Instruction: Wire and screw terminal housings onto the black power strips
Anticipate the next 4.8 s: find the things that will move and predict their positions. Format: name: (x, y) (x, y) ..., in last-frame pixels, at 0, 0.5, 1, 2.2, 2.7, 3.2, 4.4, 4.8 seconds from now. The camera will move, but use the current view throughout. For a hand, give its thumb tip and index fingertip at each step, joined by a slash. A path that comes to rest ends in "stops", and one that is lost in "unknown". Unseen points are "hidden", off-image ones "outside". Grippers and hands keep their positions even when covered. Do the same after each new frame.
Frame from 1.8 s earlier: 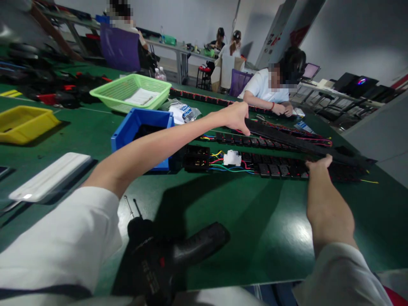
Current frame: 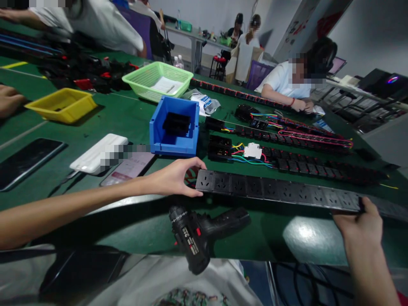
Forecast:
black power strip with coloured wires: (300, 194) (291, 190) (296, 190) (314, 188) (311, 184) stops
black terminal housing: (177, 128) (177, 128) (177, 128) (177, 128) (177, 128) hidden (201, 181) (204, 181)
left hand: (202, 194)/(206, 174) (202, 191)/(204, 172) (208, 189)/(209, 173) (207, 189)/(212, 176) (192, 140)/(193, 134) unknown
right hand: (363, 197)/(358, 194) (319, 192)/(316, 190) (320, 194)/(330, 190) (237, 192)/(232, 173) (245, 191)/(240, 172) stops

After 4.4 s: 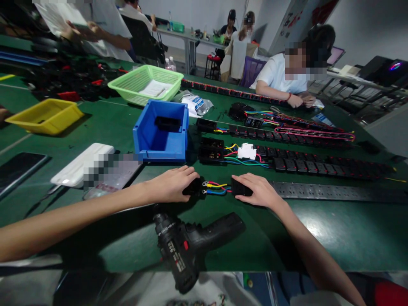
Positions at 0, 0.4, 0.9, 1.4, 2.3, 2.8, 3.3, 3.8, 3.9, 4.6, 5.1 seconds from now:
black terminal housing: (193, 187) (195, 187) (196, 187) (196, 185) (198, 186) (198, 186) (198, 185) (198, 185) (197, 185) (200, 187) (202, 186)
left hand: (187, 194)/(199, 179) (195, 195)/(201, 178) (200, 195)/(202, 178) (200, 192)/(199, 181) (204, 194)/(201, 181) (203, 194)/(199, 180) (204, 193)/(198, 180) (203, 192)/(196, 179) (203, 192)/(196, 179) (206, 194)/(203, 181) (209, 195)/(207, 181)
right hand: (237, 196)/(232, 176) (235, 195)/(231, 174) (213, 189)/(208, 187) (212, 189)/(207, 186) (212, 190)/(208, 187) (212, 190)/(207, 186) (213, 190)/(208, 186) (213, 190)/(208, 186) (213, 190)/(209, 186) (213, 190)/(211, 189) (214, 189)/(213, 187)

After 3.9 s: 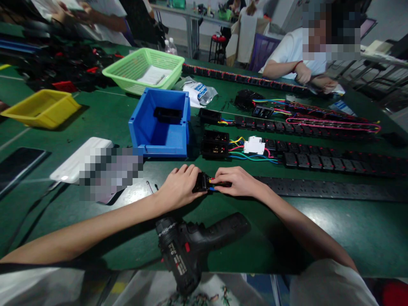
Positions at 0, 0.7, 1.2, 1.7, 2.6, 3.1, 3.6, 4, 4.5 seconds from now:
left hand: (206, 190)/(198, 176) (209, 193)/(206, 179) (212, 194)/(210, 178) (204, 193)/(207, 176) (205, 191)/(211, 174) stops
right hand: (217, 189)/(212, 184) (217, 189)/(214, 187) (218, 188)/(217, 186) (221, 180)/(221, 181) (219, 179)/(221, 180) (219, 177)/(220, 177) (220, 177)/(219, 176) (219, 175)/(218, 175) (216, 173)/(217, 175)

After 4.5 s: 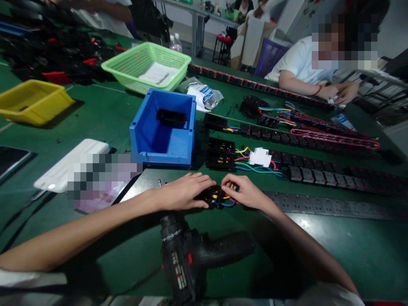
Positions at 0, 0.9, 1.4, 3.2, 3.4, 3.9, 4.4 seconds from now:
left hand: (209, 207)/(218, 187) (197, 164)/(185, 144) (201, 161)/(188, 152) (196, 166)/(183, 160) (196, 166)/(182, 160) (196, 164)/(182, 161) (197, 163)/(186, 159)

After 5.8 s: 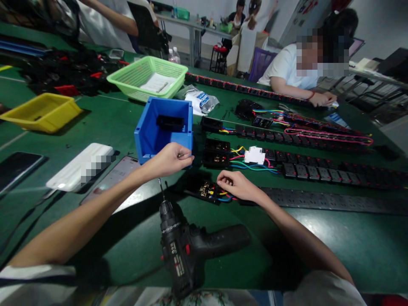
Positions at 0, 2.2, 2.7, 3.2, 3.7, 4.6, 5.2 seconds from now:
black terminal housing: (201, 190) (201, 190) (201, 190) (201, 190) (201, 190) (197, 201) (200, 203)
small metal screws: hidden (176, 139) (178, 139) (175, 138) (176, 176) hidden hidden
left hand: (194, 159)/(176, 159) (179, 143)/(185, 133) (179, 143)/(187, 134) (177, 136)/(180, 130) (175, 171)/(181, 163) (204, 185)/(206, 183) (201, 182)/(209, 184)
right hand: (218, 184)/(219, 185) (219, 184)/(219, 185) (219, 184)/(219, 185) (219, 184)/(219, 186) (219, 184)/(219, 186) (214, 213)/(210, 191) (223, 210)/(218, 192)

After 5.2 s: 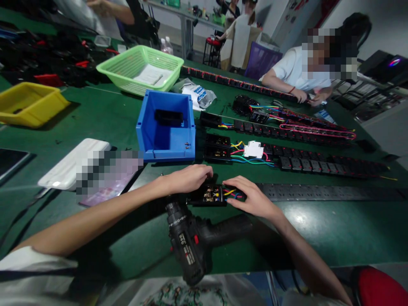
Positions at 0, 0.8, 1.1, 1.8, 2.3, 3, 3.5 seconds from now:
small metal screws: hidden (204, 171) (211, 170) (218, 184) (218, 191) (225, 194) (225, 200)
left hand: (205, 175)/(212, 178) (200, 174)/(213, 173) (213, 174)/(217, 169) (222, 188)/(225, 171) (221, 198)/(228, 172) (222, 201)/(230, 187) (227, 204)/(226, 200)

